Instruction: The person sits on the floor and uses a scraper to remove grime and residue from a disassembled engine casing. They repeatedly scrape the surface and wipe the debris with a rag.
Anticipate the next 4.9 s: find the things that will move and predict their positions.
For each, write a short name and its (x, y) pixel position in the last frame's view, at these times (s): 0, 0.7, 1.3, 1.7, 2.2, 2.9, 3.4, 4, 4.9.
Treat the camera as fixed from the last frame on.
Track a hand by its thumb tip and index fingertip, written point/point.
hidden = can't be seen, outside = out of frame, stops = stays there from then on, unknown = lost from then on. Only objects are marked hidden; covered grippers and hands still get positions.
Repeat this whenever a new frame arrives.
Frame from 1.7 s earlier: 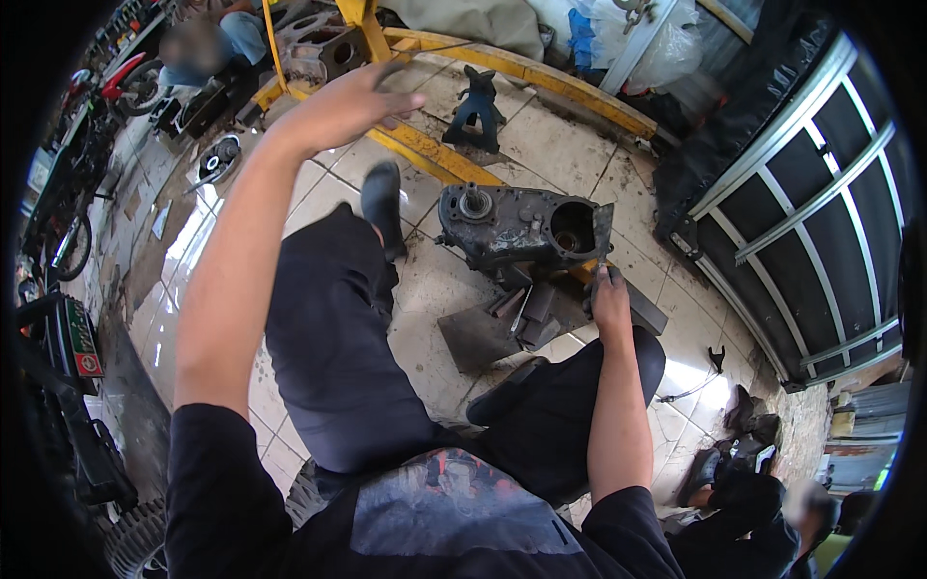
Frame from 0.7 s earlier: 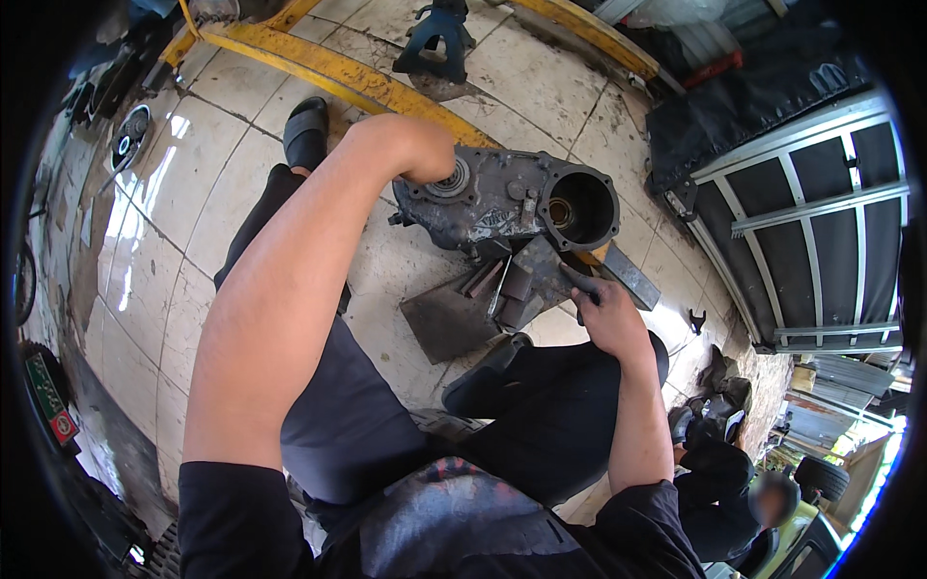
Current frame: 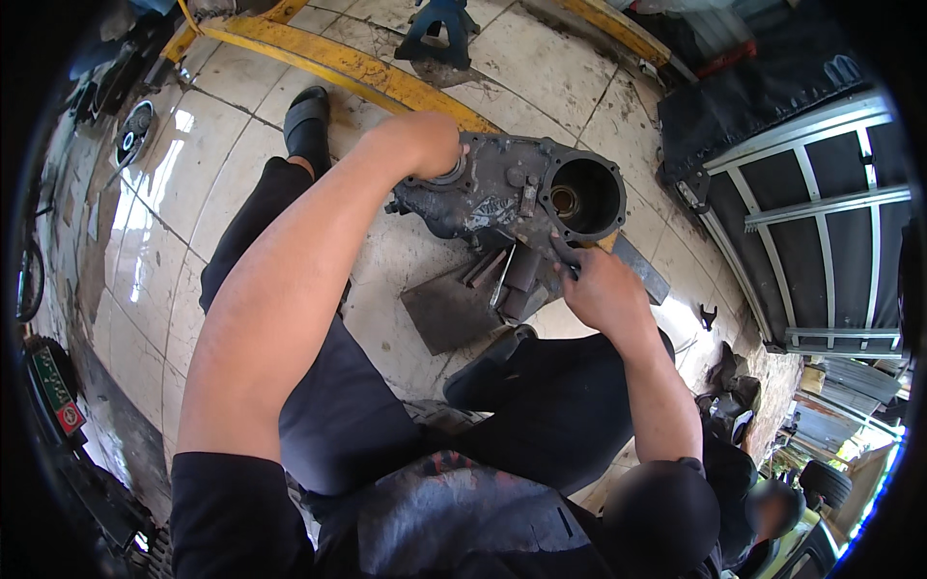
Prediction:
metal scraper with dark handle: (553, 246) (539, 242) (537, 244) (538, 241) (532, 244) (528, 235) (545, 253) (538, 241) (545, 255)
left hand: (463, 152)/(433, 156) (437, 153)/(432, 156) (440, 153)/(437, 153) (438, 151)/(434, 152) (438, 152)/(434, 154) (442, 146)/(441, 146) (448, 149)/(449, 147) (450, 144)/(425, 147) (443, 137)/(426, 138)
right hand: (571, 274)/(576, 261) (566, 267)/(568, 253) (561, 266)/(557, 248) (560, 260)/(560, 242) (559, 267)/(556, 247) (536, 262)/(540, 239) (544, 276)/(552, 253) (549, 272)/(554, 265) (560, 282)/(562, 277)

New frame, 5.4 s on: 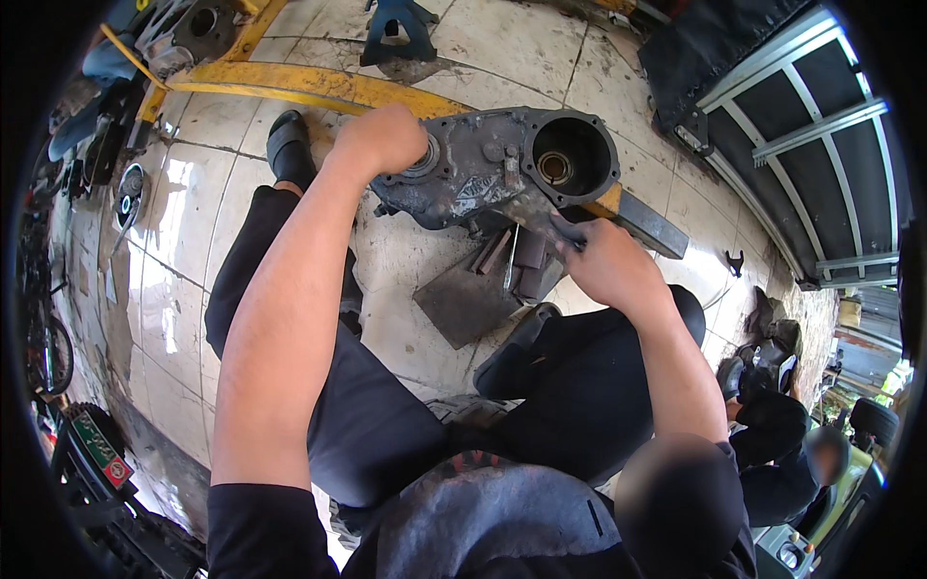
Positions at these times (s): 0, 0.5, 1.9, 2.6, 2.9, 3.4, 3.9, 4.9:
metal scraper with dark handle: (545, 223) (539, 222) (579, 208) (570, 204) (566, 198) (550, 203) (542, 204) (558, 203)
right hand: (562, 241)/(572, 238) (560, 252)/(571, 248) (601, 222)/(606, 213) (593, 215)/(599, 205) (588, 211)/(608, 207) (574, 215)/(593, 206) (571, 209)/(587, 204) (576, 209)/(597, 203)

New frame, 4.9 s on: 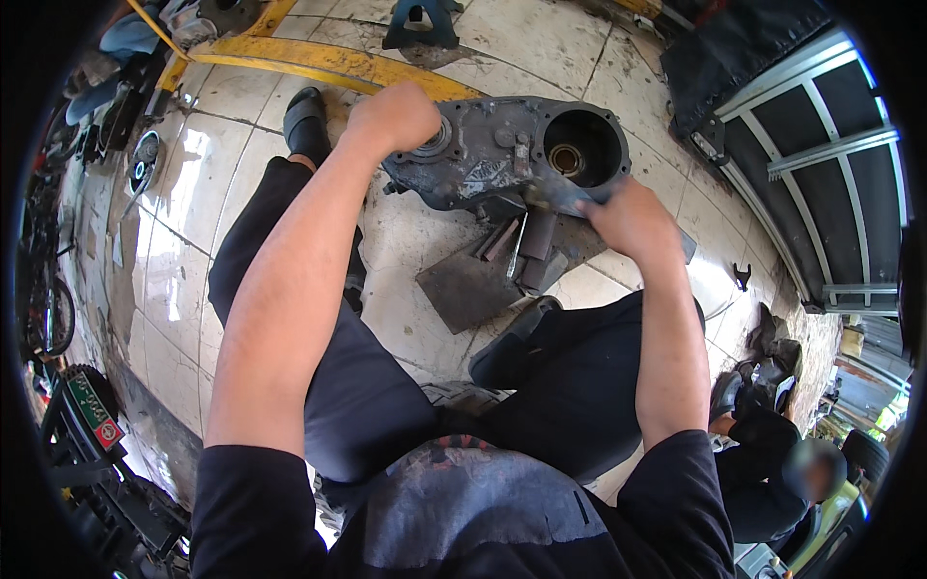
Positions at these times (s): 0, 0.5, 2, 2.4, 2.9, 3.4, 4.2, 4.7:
metal scraper with dark handle: (568, 198) (559, 196) (538, 225) (533, 211) (524, 193) (540, 228) (574, 193) (557, 198)
right hand: (585, 205)/(607, 202) (575, 204)/(597, 209) (547, 250)/(549, 227) (541, 237)/(536, 200) (535, 220)/(533, 186) (537, 258)/(542, 218) (594, 197)/(596, 192) (592, 205)/(591, 198)

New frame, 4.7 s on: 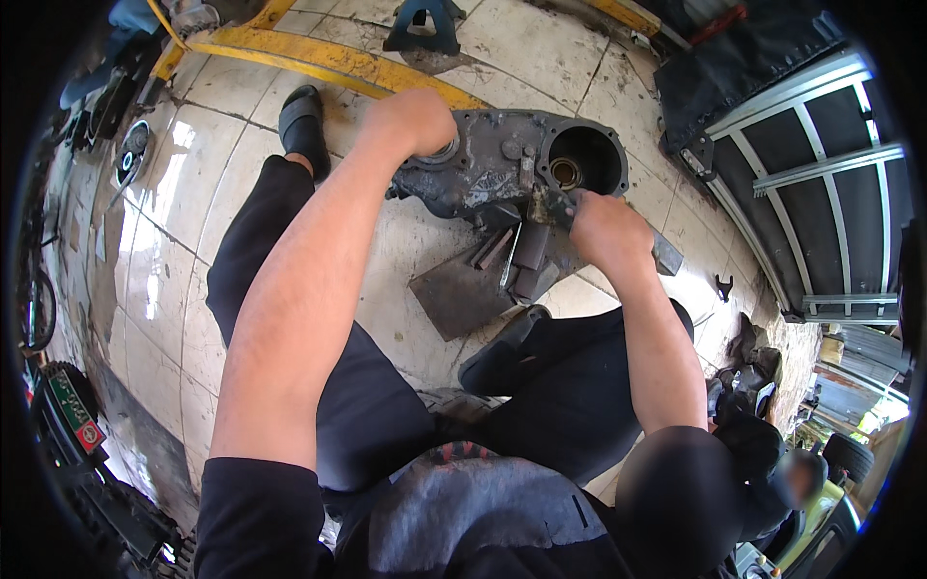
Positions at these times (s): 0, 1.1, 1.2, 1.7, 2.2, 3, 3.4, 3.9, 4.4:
metal scraper with dark handle: (556, 210) (563, 206) (571, 211) (558, 219) (538, 218) (568, 216) (554, 223) (524, 227) (523, 224)
right hand: (591, 218)/(589, 211) (582, 205)/(584, 200) (582, 213)/(584, 207) (571, 220)/(575, 218) (555, 220)/(562, 223) (577, 242)/(586, 235) (557, 263)/(557, 207) (527, 257)/(530, 223) (526, 244)/(526, 209)

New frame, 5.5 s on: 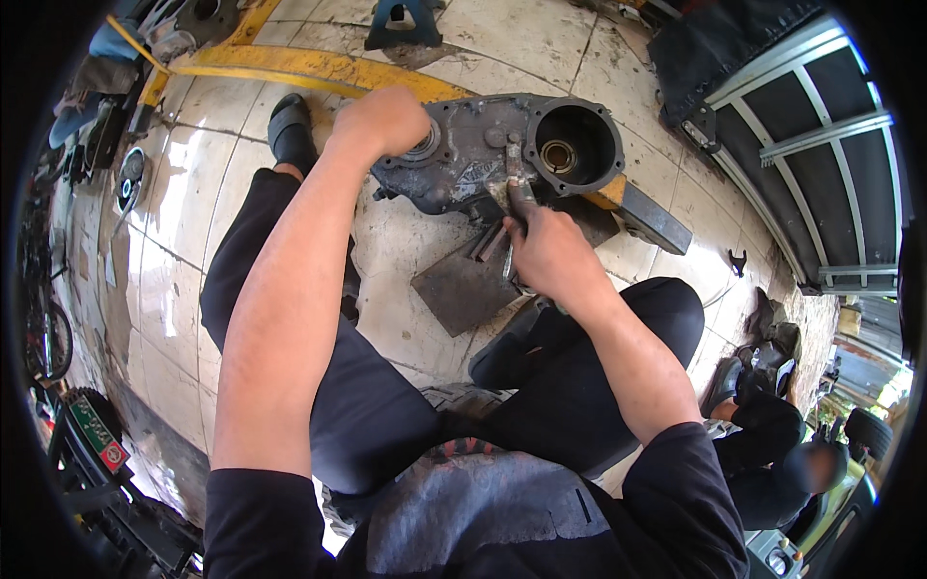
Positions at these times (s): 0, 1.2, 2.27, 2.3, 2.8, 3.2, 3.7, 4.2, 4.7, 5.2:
metal scraper with dark handle: (514, 204) (518, 199) (514, 219) (515, 215) (501, 217) (500, 211) (506, 207) (504, 208) (506, 212) (521, 212)
right hand: (514, 222)/(515, 196) (521, 227)/(521, 195) (516, 240)/(519, 223) (515, 238)/(518, 221) (506, 228)/(511, 213) (503, 236)/(503, 217) (508, 227)/(509, 210) (506, 225)/(505, 205) (507, 229)/(509, 217) (521, 236)/(527, 220)

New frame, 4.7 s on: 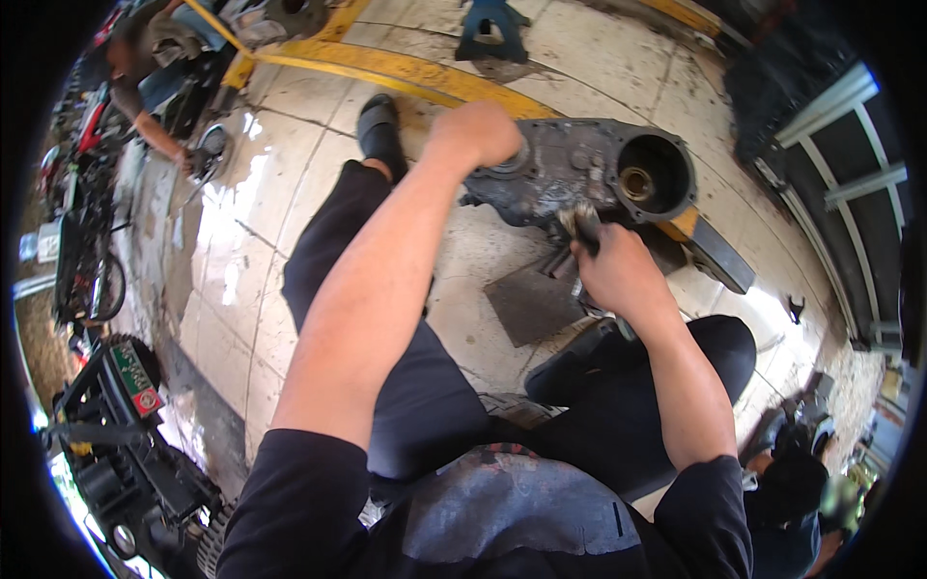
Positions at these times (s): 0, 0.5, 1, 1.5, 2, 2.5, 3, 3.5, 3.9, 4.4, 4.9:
metal scraper with dark handle: (584, 230) (598, 232) (674, 217) (623, 232) (631, 227) (617, 223) (620, 223) (629, 223) (604, 224) (600, 239) (662, 202)
left hand: (502, 132)/(489, 137) (499, 135)/(493, 135) (500, 136)/(495, 136) (504, 131)/(495, 136) (503, 134)/(501, 135) (500, 135)/(495, 136) (493, 127)/(484, 130) (494, 126)/(484, 129) (499, 127)/(485, 130) (502, 139)/(462, 109) (421, 282)/(417, 230)
right hand: (584, 246)/(587, 236) (596, 255)/(603, 240) (687, 274)/(693, 235) (642, 259)/(645, 234) (655, 243)/(650, 233) (657, 245)/(650, 234) (646, 237)/(646, 243) (653, 233)/(655, 239) (630, 237)/(634, 243) (621, 263)/(621, 237) (680, 242)/(667, 227)

